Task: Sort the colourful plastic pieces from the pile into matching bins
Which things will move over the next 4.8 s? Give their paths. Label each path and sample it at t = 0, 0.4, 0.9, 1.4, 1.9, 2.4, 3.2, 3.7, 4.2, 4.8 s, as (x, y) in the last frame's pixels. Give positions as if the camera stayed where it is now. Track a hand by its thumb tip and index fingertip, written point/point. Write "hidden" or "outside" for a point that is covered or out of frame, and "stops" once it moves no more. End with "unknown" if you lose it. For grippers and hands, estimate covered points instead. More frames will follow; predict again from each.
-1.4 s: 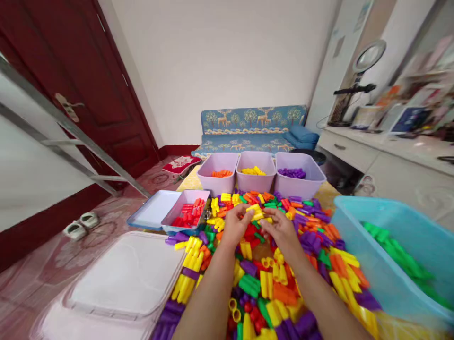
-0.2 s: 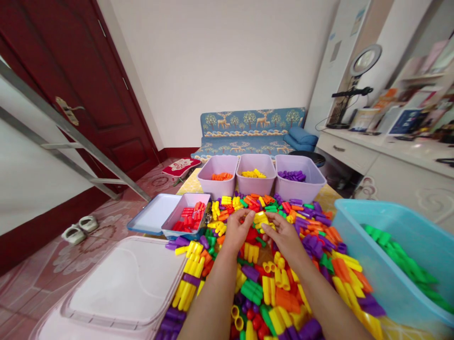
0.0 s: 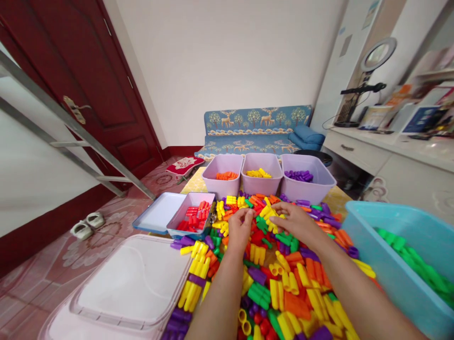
yellow plastic tube piece: (269, 213) (263, 174) hidden hidden hidden hidden hidden hidden hidden hidden
pile of colourful plastic pieces: (280, 264) (280, 264) (284, 276) (292, 278) (289, 261) (292, 265) (291, 258) (302, 246) (304, 247) (285, 260)
left hand: (252, 211)/(256, 217) (245, 207)/(252, 216) (237, 202)/(245, 210) (252, 189)/(259, 201) (237, 176)/(237, 188) (232, 187)/(234, 196) (269, 230)/(257, 215) (254, 224)/(251, 213) (252, 224)/(251, 219) (260, 231)/(257, 220)
right hand: (269, 218)/(268, 211) (257, 185)/(261, 170) outside (261, 239)/(259, 224) (193, 288)/(184, 269) (229, 283)/(228, 265) (331, 298)/(344, 267) (261, 230)/(268, 213) (264, 236)/(262, 218) (264, 239)/(264, 224)

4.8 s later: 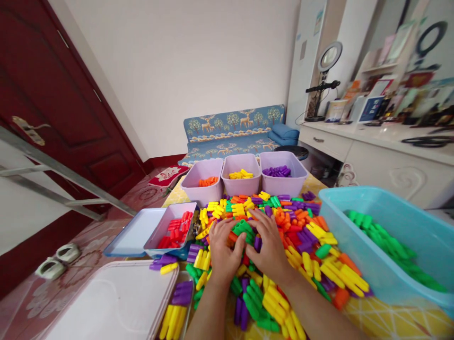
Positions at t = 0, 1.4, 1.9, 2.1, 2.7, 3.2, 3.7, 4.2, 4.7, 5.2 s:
bunch of green plastic tube pieces: (243, 230) (246, 228) (274, 207) (357, 193) (359, 220) stops
orange plastic tube piece: hidden hidden hidden (268, 234) (268, 234) (268, 234) (263, 235) (377, 199) (374, 237) (374, 237)
left hand: (242, 233)/(239, 223) (236, 230)/(236, 220) (234, 230)/(232, 215) (233, 229)/(234, 217) (235, 234)/(238, 226) (240, 242)/(243, 223) (236, 238)/(241, 222) (237, 234)/(240, 222) (234, 232)/(234, 220) (234, 230)/(236, 221)
right hand: (248, 240)/(246, 225) (253, 233)/(248, 224) (270, 211)/(271, 201) (363, 193)/(358, 185) (277, 221)/(271, 218) (284, 245)/(260, 223) (263, 239)/(255, 232) (370, 195)/(341, 188) (266, 230)/(253, 217) (286, 200)/(284, 199)

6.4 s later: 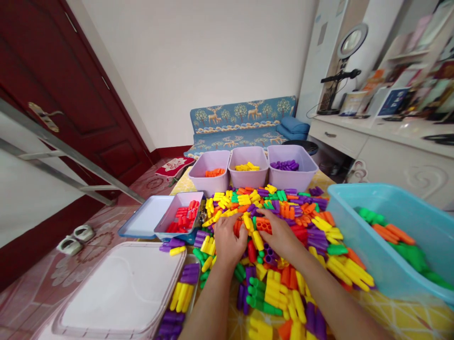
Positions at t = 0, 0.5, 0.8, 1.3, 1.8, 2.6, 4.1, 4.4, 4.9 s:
yellow plastic tube piece: (248, 222) (251, 221) (254, 221) (255, 223) (254, 224) (253, 224) (259, 220) (259, 224) hidden
left hand: (242, 225)/(244, 215) (245, 222)/(245, 217) (229, 217)/(236, 223) (235, 225)/(234, 214) (236, 222)/(236, 215) (233, 217)/(232, 212) (245, 222)/(245, 214) (237, 223)/(242, 216) (238, 223)/(238, 212)
right hand: (263, 231)/(255, 211) (249, 228)/(245, 210) (257, 221)/(255, 217) (258, 223)/(253, 217) (256, 224)/(253, 219) (256, 224)/(251, 220) (264, 220)/(258, 216) (263, 221)/(257, 219) (257, 186)/(253, 179)

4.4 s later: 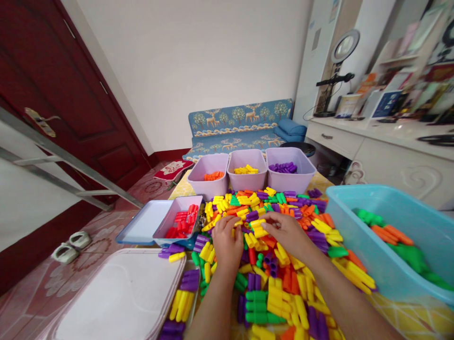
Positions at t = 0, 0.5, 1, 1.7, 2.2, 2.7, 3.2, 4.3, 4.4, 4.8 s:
purple plastic tube piece: (252, 216) (252, 216) (252, 216) (245, 224) (238, 220) (233, 226) hidden hidden hidden hidden
left hand: (237, 227)/(241, 220) (238, 226)/(238, 215) (243, 230)/(242, 213) (247, 226)/(243, 221) (234, 221)/(230, 210) (238, 223)/(240, 221) (241, 229)/(243, 224) (247, 227)/(250, 219) (246, 226)/(248, 219) (243, 225)/(248, 222)
right hand: (263, 224)/(257, 223) (257, 189)/(252, 182) (262, 229)/(247, 217) (252, 228)/(250, 219) (259, 219)/(254, 214) (256, 228)/(251, 218) (254, 229)/(249, 225) (256, 231)/(252, 227) (258, 228)/(256, 225) (259, 215)/(257, 217)

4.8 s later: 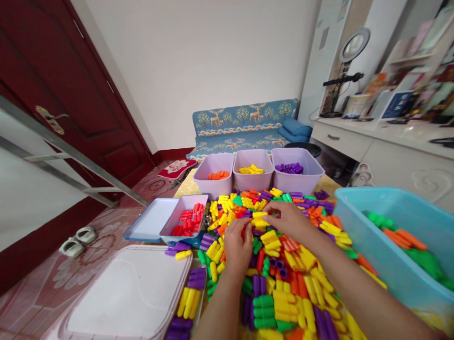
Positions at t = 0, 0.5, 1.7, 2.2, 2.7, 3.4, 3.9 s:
bunch of yellow plastic tube pieces: hidden hidden (254, 226) (261, 225) (263, 222) hidden hidden
left hand: (249, 225)/(253, 222) (254, 227)/(257, 226) (252, 228)/(252, 214) (262, 233)/(255, 215) (249, 225)/(244, 211) (252, 233)/(244, 214) (241, 228)/(246, 219)
right hand: (265, 216)/(263, 217) (262, 213)/(254, 204) (259, 236)/(254, 225) (263, 229)/(261, 221) (265, 227)/(262, 217) (260, 229)/(257, 211) (254, 233)/(251, 219)

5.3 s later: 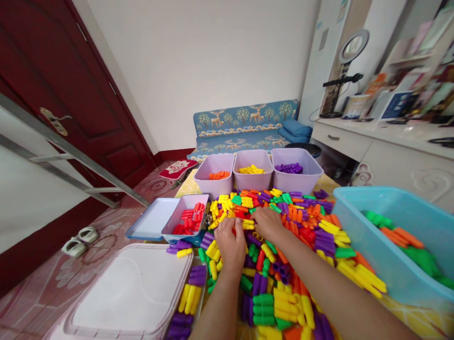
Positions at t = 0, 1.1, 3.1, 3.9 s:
purple plastic tube piece: hidden (248, 159) hidden (250, 170)
left hand: (237, 220)/(242, 225) (237, 219)/(243, 222) (233, 166)/(250, 161) (263, 239)/(277, 222)
right hand: (256, 224)/(252, 224) (258, 160)/(263, 149) (270, 264)/(236, 253) (305, 241)/(299, 226)

